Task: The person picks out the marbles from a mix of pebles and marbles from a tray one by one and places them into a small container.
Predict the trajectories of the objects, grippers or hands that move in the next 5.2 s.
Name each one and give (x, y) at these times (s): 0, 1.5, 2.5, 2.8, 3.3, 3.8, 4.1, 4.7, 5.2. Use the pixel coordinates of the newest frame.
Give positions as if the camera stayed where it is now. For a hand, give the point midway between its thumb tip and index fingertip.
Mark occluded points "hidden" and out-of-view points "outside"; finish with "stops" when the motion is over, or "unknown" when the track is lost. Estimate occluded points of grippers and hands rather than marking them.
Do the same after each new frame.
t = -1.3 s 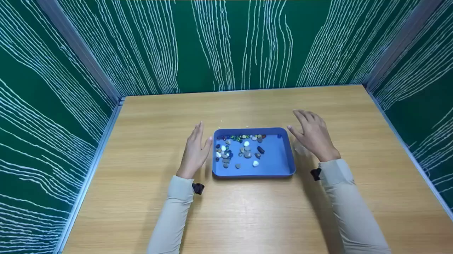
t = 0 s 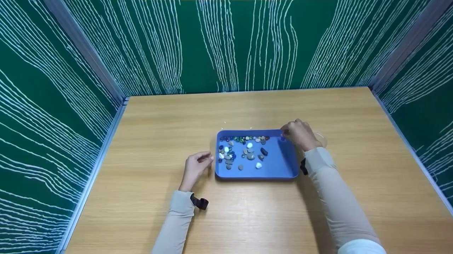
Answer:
dark purple marble: (282, 138) hidden (281, 142) (281, 142) (281, 141) (282, 139) (284, 137) (289, 134) (296, 133)
left hand: (221, 154) (225, 162) stops
right hand: (292, 132) (290, 135) (290, 141) (291, 141) (291, 138) (291, 136) (292, 136) (297, 134) (304, 133)

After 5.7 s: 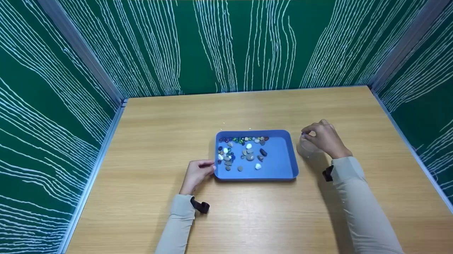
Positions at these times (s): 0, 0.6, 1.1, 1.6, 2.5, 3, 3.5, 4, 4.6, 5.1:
dark purple marble: (303, 133) (310, 134) (312, 134) (312, 134) hidden hidden hidden hidden hidden hidden
right hand: (311, 133) (319, 134) (320, 134) (321, 135) (320, 134) (316, 132) (308, 129) (297, 126) (280, 128) (270, 128)

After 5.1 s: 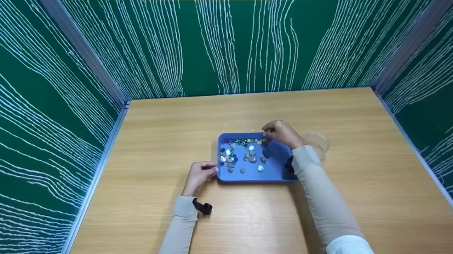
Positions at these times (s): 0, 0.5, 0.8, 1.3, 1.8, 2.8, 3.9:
right hand: (272, 130) (267, 133) (262, 135) (260, 137) (260, 140) stops

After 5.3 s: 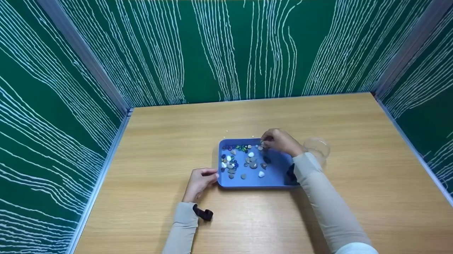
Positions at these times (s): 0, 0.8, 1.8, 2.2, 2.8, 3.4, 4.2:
pale green glass marble: (262, 142) (277, 138) (298, 137) (307, 138) (313, 140) (315, 142) hidden
right hand: (271, 141) (287, 137) (308, 136) (316, 137) (321, 139) stops

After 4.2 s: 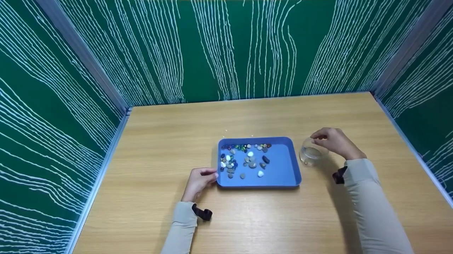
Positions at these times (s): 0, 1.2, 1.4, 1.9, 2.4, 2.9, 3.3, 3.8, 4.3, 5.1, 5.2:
right hand: (320, 138) (301, 134) (296, 133) (284, 134) (273, 134) (265, 136) (258, 139) (253, 142) (251, 144) stops

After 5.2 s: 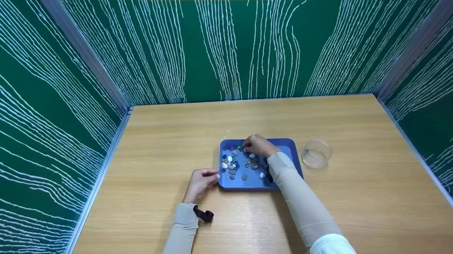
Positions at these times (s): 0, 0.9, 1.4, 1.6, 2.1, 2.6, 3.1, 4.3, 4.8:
yellow-green glass marble: (245, 150) (244, 151) (244, 152) (244, 152) (243, 151) (245, 150) (249, 148) (267, 142) (276, 141)
right hand: (251, 147) (252, 150) (252, 151) (253, 151) (252, 151) (254, 149) (257, 146) (277, 140) (286, 140)

